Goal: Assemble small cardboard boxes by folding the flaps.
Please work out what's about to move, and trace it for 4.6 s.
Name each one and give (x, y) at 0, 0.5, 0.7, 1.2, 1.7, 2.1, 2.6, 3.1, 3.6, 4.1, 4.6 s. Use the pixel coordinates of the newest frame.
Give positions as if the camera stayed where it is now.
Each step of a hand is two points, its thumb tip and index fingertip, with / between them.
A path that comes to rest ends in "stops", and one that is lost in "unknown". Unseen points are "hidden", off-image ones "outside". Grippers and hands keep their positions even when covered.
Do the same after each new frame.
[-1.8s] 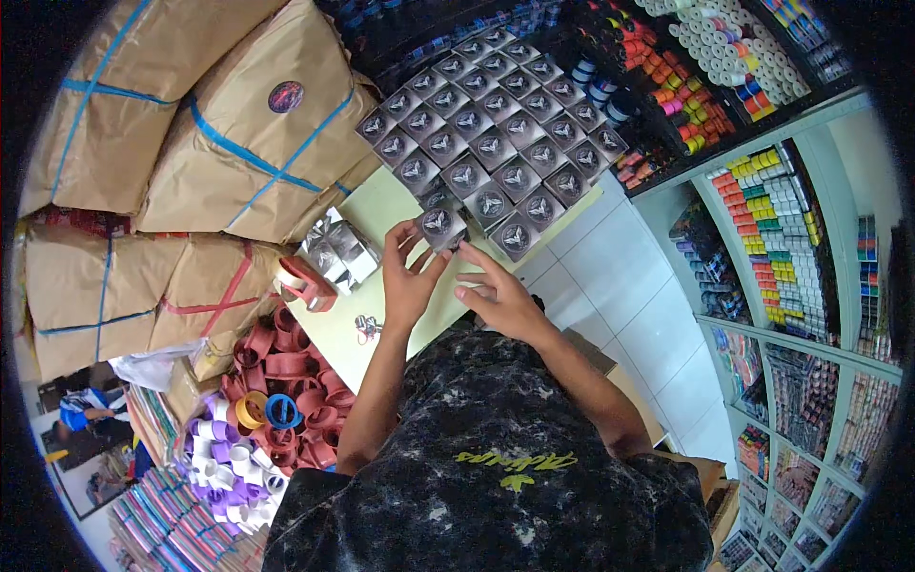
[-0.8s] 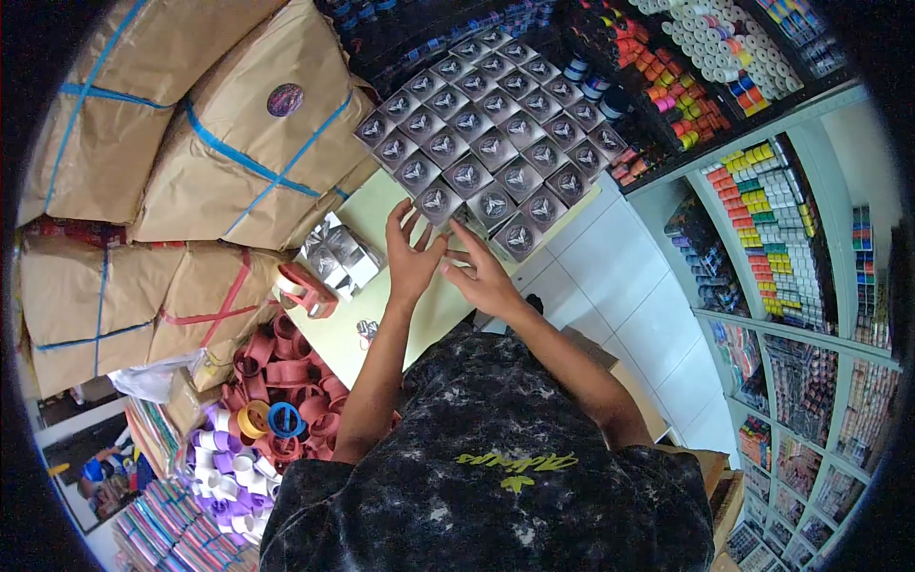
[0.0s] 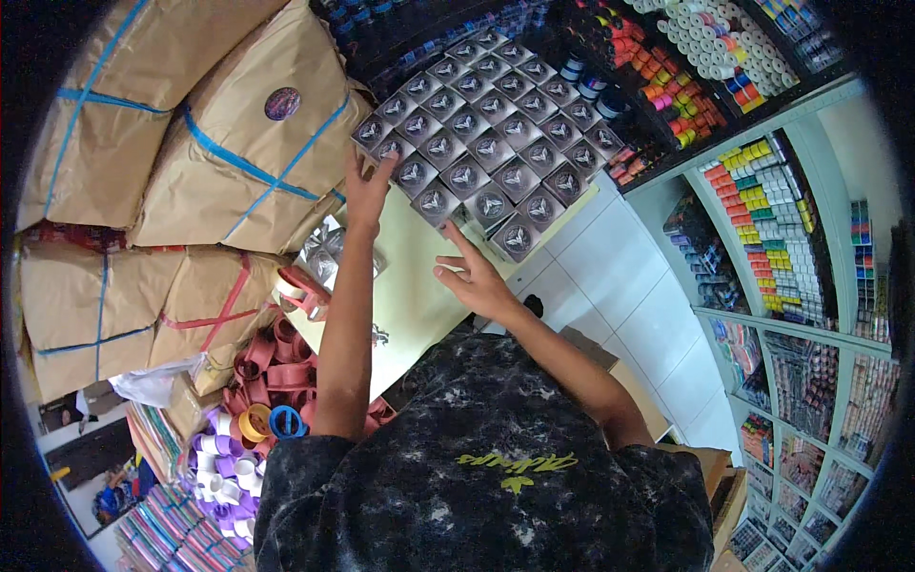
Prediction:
left hand: (391, 154)/(354, 147) (393, 154)/(356, 146) (402, 169)/(368, 172) (427, 189)/(397, 182) (426, 188)/(402, 183) (427, 189)/(400, 185) (425, 188)/(400, 186) (417, 196)/(389, 197) (369, 245)/(359, 239) (311, 248)/(302, 250) (323, 244)/(324, 246)
right hand: (436, 272)/(451, 220) (434, 269)/(449, 220) (435, 270)/(452, 220) (441, 267)/(458, 218) (448, 253)/(463, 212) (449, 254)/(459, 218) (449, 269)/(446, 265) (453, 268)/(449, 264) (442, 280)/(439, 275) (399, 271)/(401, 261) (383, 263)/(392, 247)

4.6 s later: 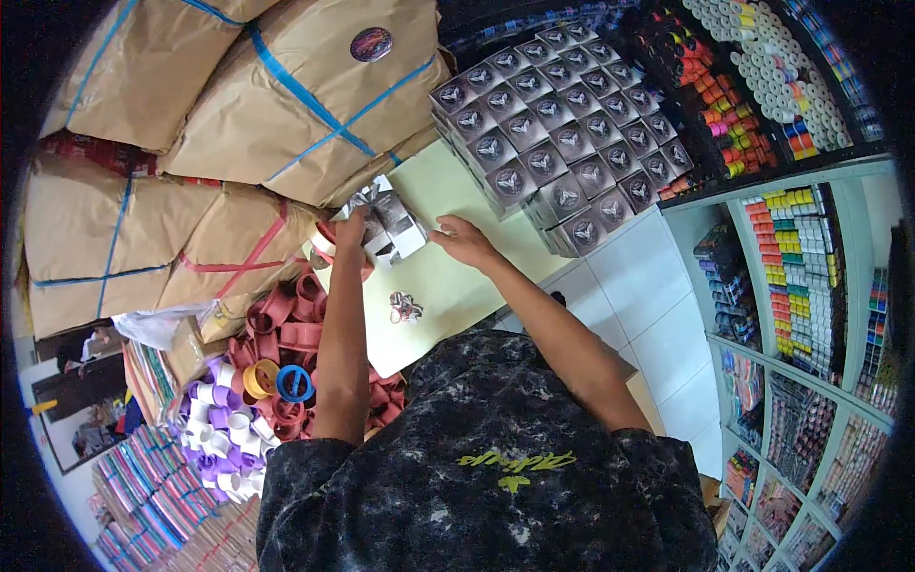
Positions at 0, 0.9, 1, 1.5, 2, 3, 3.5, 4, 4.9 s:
stack of flat box blanks: (385, 225) (434, 233) (444, 239) (476, 259) (483, 260) (483, 275) (491, 275) stops
left hand: (362, 207)/(362, 209) (434, 221)/(405, 217) (441, 230)/(410, 223) (469, 248)/(436, 239) (469, 265)/(451, 245) (462, 276)/(432, 267) (453, 280)/(429, 273) (452, 276)/(432, 270) (430, 277)/(429, 275)
right hand: (426, 235)/(436, 221) (453, 251)/(464, 237) (460, 260)/(469, 245) (492, 278)/(499, 260) (489, 275)/(496, 246) (483, 279)/(492, 253) stops

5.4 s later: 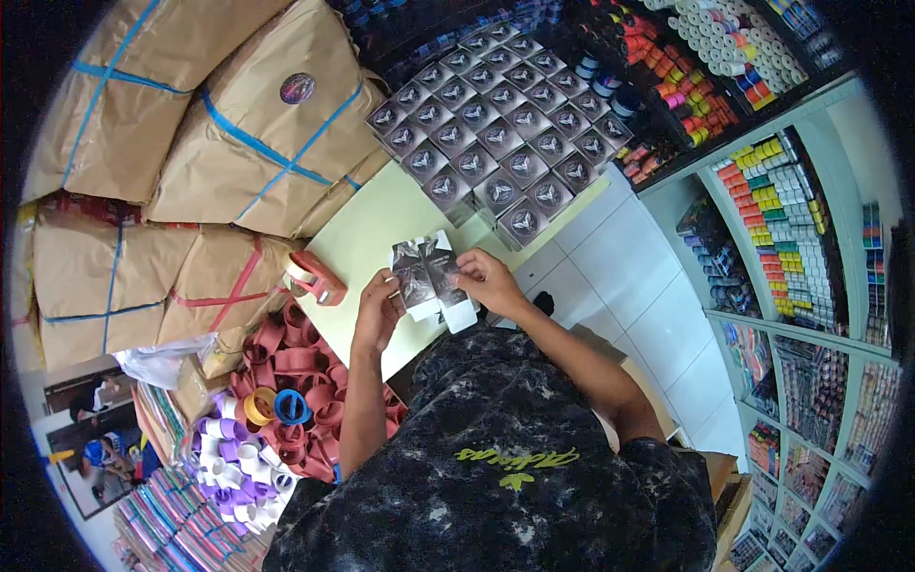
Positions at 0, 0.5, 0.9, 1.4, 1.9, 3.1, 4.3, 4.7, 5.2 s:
single foldable gray box blank: (430, 277) (434, 272) (467, 247) (501, 227) (534, 225) (594, 240) (603, 249) (576, 239) (525, 233)
left hand: (392, 282)/(399, 275) (393, 279)/(412, 221) (429, 243)/(450, 193) (468, 213)/(475, 180) (513, 212)/(499, 173) (599, 239)/(557, 176) (609, 260)/(605, 243) (582, 245)/(577, 230) (533, 230)/(523, 218)
right hand: (451, 280)/(458, 266) (463, 272)/(461, 256) (510, 266)/(509, 243) (547, 291)/(539, 266) (562, 305)/(562, 263) (583, 315)/(600, 263) (635, 266)/(627, 257) (609, 247)/(599, 241) (567, 232)/(554, 226)

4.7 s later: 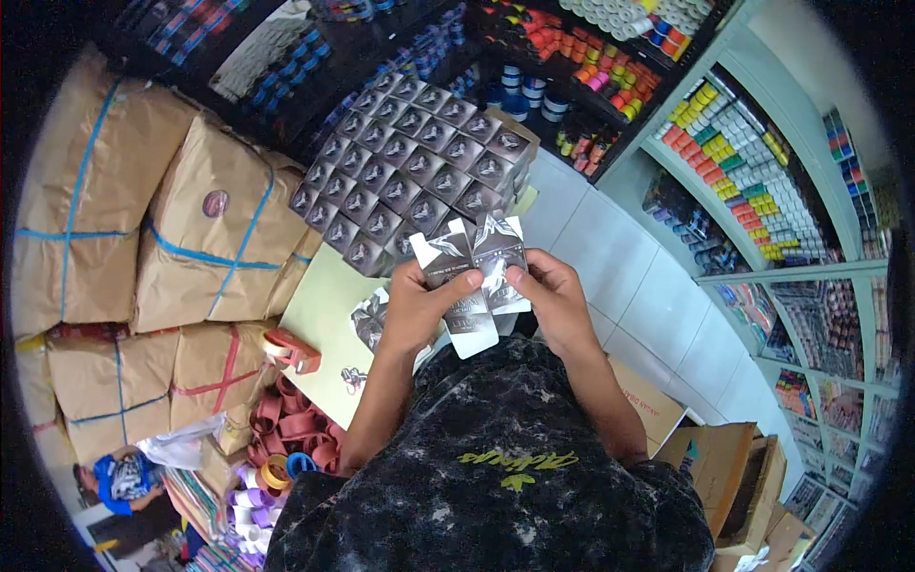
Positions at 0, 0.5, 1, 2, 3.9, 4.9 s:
single foldable gray box blank: (473, 273) (427, 281) (380, 283) (337, 307) (382, 302) (378, 307)
left hand: (477, 279)/(474, 264) (428, 278)/(422, 267) (382, 282)/(350, 244) (355, 323)/(303, 268) (386, 331)/(384, 272) (380, 327)/(367, 274)
right hand: (509, 271)/(501, 267) (466, 268)/(455, 265) (423, 271)/(411, 262) (366, 296)/(350, 276) (394, 301)/(382, 275) (395, 301)/(380, 273)

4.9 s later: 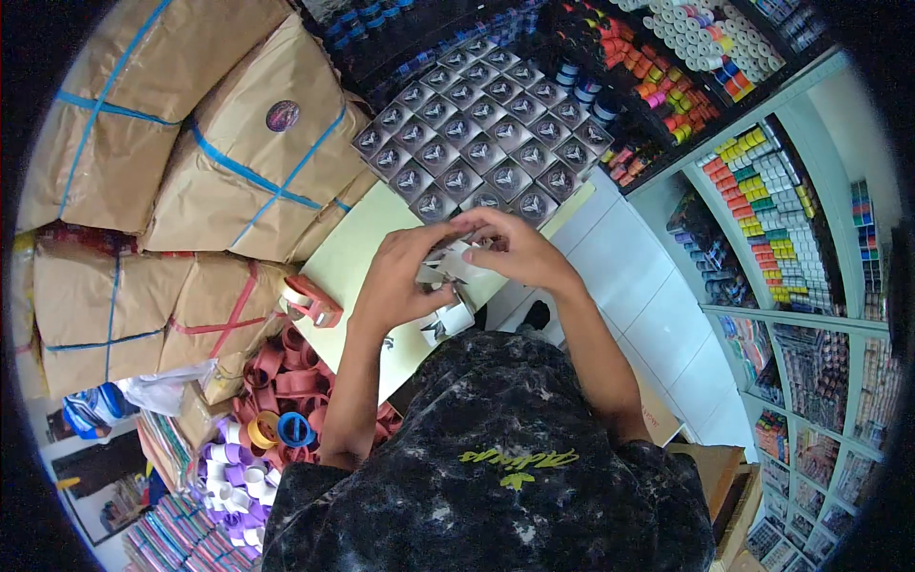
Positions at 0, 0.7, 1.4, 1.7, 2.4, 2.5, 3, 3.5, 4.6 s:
single foldable gray box blank: (452, 263) (485, 284) (536, 276) (555, 270) (589, 272) (590, 269) (590, 261) (596, 246) (601, 261)
left hand: (448, 285)/(452, 225) (470, 286)/(473, 218) (509, 245)/(556, 246) (529, 234)/(576, 236) (586, 250)/(609, 224) (589, 248)/(616, 228) (582, 230)/(613, 224) (597, 227)/(601, 205) (600, 308)/(608, 200)
right hand: (470, 260)/(457, 229) (524, 294)/(513, 252) (566, 276)/(582, 261) (592, 280)/(593, 260) (621, 291)/(612, 283) (622, 288)/(614, 283) (630, 274)/(620, 264) (639, 252)/(631, 229) (624, 292)/(608, 275)

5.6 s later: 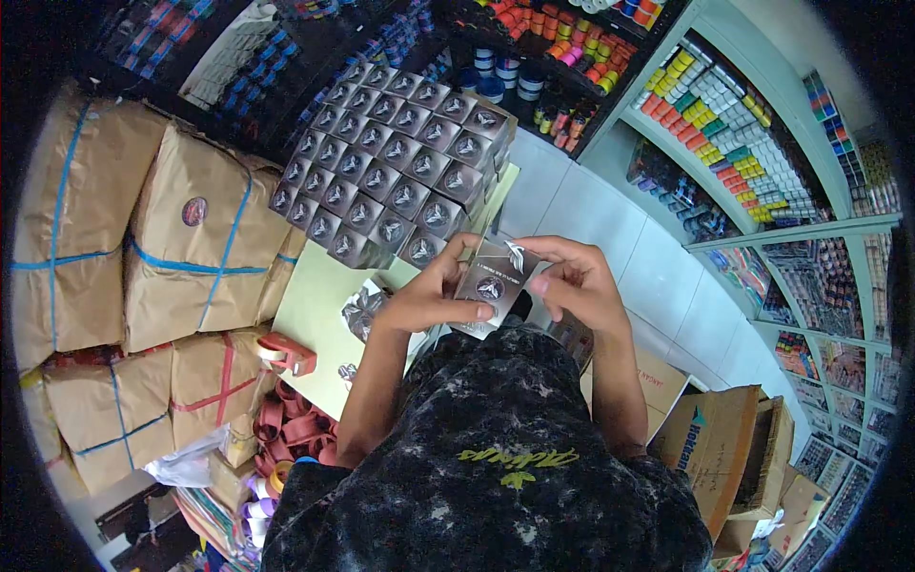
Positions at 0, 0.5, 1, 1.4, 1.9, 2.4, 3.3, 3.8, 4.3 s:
single foldable gray box blank: (493, 282) (484, 284) (483, 290) (485, 290) (491, 287) (502, 289) (485, 281) (485, 279) (461, 261)
left hand: (492, 315)/(492, 249) (494, 302)/(479, 242) (495, 332)/(483, 249) (498, 335)/(484, 251) (501, 334)/(483, 254) (507, 314)/(494, 261) (503, 323)/(482, 270) (505, 316)/(479, 263) (441, 236)/(469, 239)
right hand: (530, 286)/(515, 244) (524, 277)/(509, 252) (520, 306)/(504, 297) (518, 304)/(506, 297) (518, 302)/(509, 285) (527, 288)/(526, 261) (517, 301)/(500, 289) (514, 288)/(504, 269) (525, 294)/(523, 262)

